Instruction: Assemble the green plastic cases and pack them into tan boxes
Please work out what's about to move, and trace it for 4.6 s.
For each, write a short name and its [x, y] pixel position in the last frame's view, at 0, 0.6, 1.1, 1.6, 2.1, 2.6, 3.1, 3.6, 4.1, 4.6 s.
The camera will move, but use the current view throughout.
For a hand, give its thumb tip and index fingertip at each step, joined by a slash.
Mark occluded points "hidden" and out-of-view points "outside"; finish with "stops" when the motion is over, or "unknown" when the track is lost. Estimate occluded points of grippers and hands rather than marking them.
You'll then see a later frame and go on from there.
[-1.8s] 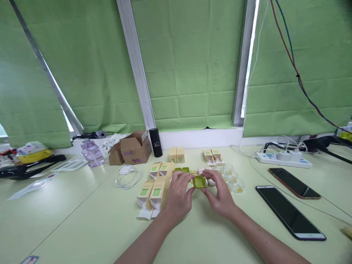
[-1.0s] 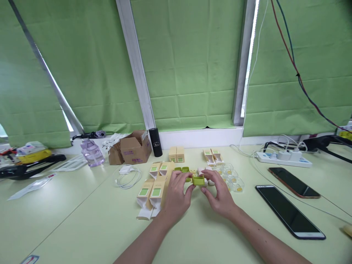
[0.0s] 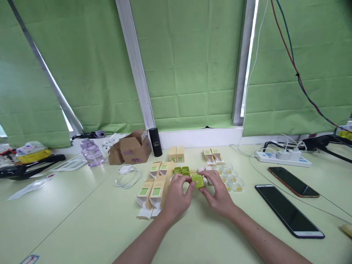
green plastic case shell: [198, 180] [199, 180] [199, 184] [186, 174] [186, 174] [187, 175] [187, 174] [188, 176] [192, 179] [193, 179]
left hand: [193, 182]/[192, 183] [191, 183]/[192, 176] [189, 188]/[204, 180] [187, 179]/[183, 167] [189, 181]/[184, 169] [190, 182]/[185, 170] [190, 182]/[184, 170] [189, 183]/[186, 171] [192, 187]/[190, 173] [194, 187]/[191, 174]
right hand: [202, 188]/[198, 175] [201, 185]/[199, 173] [200, 188]/[197, 177] [202, 192]/[194, 186] [198, 193]/[193, 191] [197, 193]/[195, 189] [198, 189]/[194, 188] [205, 179]/[199, 178] [205, 173]/[202, 175] [206, 172]/[204, 174]

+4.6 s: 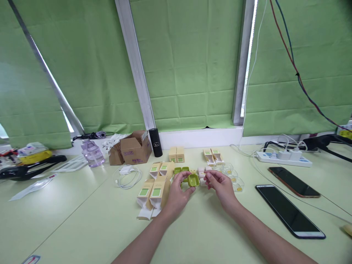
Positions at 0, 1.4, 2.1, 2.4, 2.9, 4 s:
green plastic case shell: [193, 180] [195, 184] [197, 185] [197, 185] [197, 186] [197, 182]
small gold loop clip: [203, 174] [198, 184] hidden hidden hidden [192, 182]
left hand: [194, 188]/[191, 175] [195, 192]/[196, 177] [196, 193]/[197, 180] [197, 194]/[199, 180] [197, 195]/[199, 181] [198, 189]/[195, 174]
right hand: [206, 172]/[204, 174] [203, 184]/[196, 183] [205, 183]/[198, 183] [204, 184]/[198, 185] [204, 184]/[198, 188] [204, 188]/[197, 174]

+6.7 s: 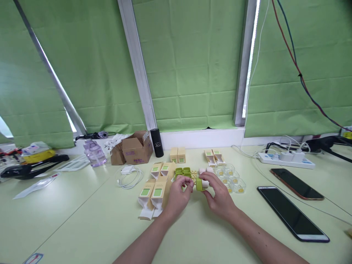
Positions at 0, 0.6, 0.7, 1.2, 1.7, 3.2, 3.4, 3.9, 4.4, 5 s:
green plastic case shell: [199, 185] [200, 184] [200, 184] [201, 183] [199, 183] [198, 182] [199, 182] [199, 181] [201, 177] [199, 187]
small gold loop clip: [194, 184] [194, 183] [194, 183] [194, 183] hidden hidden hidden hidden [201, 184] [193, 181]
left hand: [193, 182]/[193, 187] [192, 181]/[192, 187] [192, 181]/[191, 187] [189, 180]/[189, 179] [195, 190]/[196, 177] [196, 189]/[196, 177] [196, 189]/[196, 177] [196, 188]/[196, 176] [195, 189]/[195, 173] [195, 192]/[201, 181]
right hand: [206, 189]/[199, 179] [207, 189]/[200, 178] [207, 189]/[200, 178] [206, 189]/[199, 175] [205, 189]/[198, 184] [205, 188]/[196, 184] [206, 188]/[196, 184] [205, 188]/[196, 182] [207, 179]/[204, 181] [203, 182]/[205, 188]

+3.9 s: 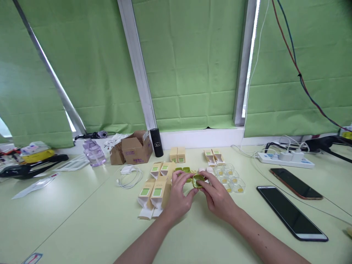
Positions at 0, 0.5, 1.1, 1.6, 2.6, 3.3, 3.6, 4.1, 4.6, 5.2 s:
green plastic case shell: [199, 181] [201, 177] [199, 187] [193, 179] [191, 179] [190, 177] [190, 178] [191, 179] [190, 179] [193, 182]
small gold loop clip: hidden [201, 184] [193, 181] [187, 178] [185, 180] [184, 180] [184, 181] [185, 181] [185, 182] [187, 183]
white rounded plastic insert: [205, 184] [205, 184] [205, 184] [205, 184] [203, 181] [208, 173] [206, 176] [206, 179] [202, 178] [200, 181]
left hand: [196, 188]/[196, 176] [195, 188]/[194, 173] [195, 192]/[201, 181] [194, 185]/[191, 172] [193, 186]/[190, 173] [191, 184]/[189, 172] [192, 185]/[189, 173] [192, 186]/[190, 173] [190, 187]/[190, 174] [192, 190]/[194, 177]
right hand: [205, 188]/[196, 182] [207, 178]/[204, 180] [203, 182]/[205, 188] [210, 179]/[207, 178] [208, 183]/[204, 180] [213, 172]/[209, 174] [209, 177]/[207, 173] [204, 181]/[204, 175] [203, 181]/[201, 175] [200, 182]/[199, 180]

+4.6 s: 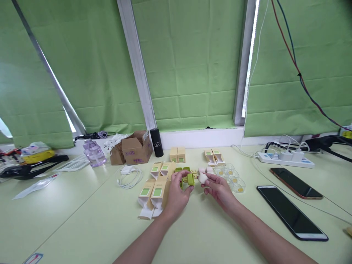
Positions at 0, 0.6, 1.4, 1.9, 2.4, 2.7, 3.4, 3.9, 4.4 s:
green plastic case shell: [190, 179] [193, 182] [196, 183] [197, 184] [197, 179] [195, 178] [194, 182] stops
white rounded plastic insert: [202, 178] [200, 181] [200, 183] [201, 182] [201, 180] [199, 179] [200, 184] stops
left hand: [190, 187]/[190, 174] [192, 190]/[194, 177] [195, 191]/[195, 178] [197, 192]/[195, 180] [196, 186]/[195, 173] [194, 185]/[196, 173] [198, 183]/[197, 177] stops
right hand: [203, 181]/[201, 175] [200, 182]/[199, 179] [201, 181]/[199, 182] [200, 182]/[196, 176] [201, 179]/[202, 178] [200, 182]/[201, 181] [201, 187]/[194, 177] [200, 189]/[194, 179] [202, 189]/[195, 180]

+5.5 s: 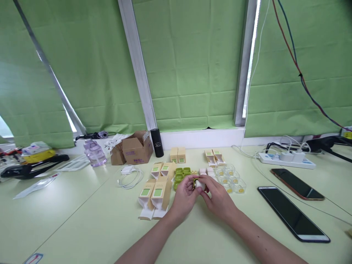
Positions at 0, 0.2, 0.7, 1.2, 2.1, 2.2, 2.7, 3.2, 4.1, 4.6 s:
green plastic case shell: [195, 184] [195, 184] [195, 184] [195, 183] [197, 178] [199, 179] [202, 176] [202, 179] [196, 179] [188, 173]
small gold loop clip: hidden hidden hidden hidden hidden hidden [201, 183] [203, 184] [194, 180] hidden
white rounded plastic insert: [200, 185] [200, 185] [200, 185] [200, 185] [200, 179] [201, 177] [207, 179] hidden hidden [192, 177]
left hand: [204, 187]/[200, 178] [204, 186]/[200, 179] [203, 186]/[199, 179] [204, 186]/[199, 179] [200, 183]/[196, 172] [191, 176]/[193, 175] [184, 184]/[188, 191] [186, 180]/[188, 194] [198, 186]/[197, 175] [188, 173]/[192, 179]
right hand: [203, 189]/[196, 182] [203, 189]/[196, 182] [203, 189]/[196, 182] [203, 189]/[196, 182] [203, 186]/[201, 175] [203, 184]/[203, 174] [207, 176]/[207, 172] [207, 174]/[205, 176] [207, 175]/[204, 182] [222, 184]/[228, 186]

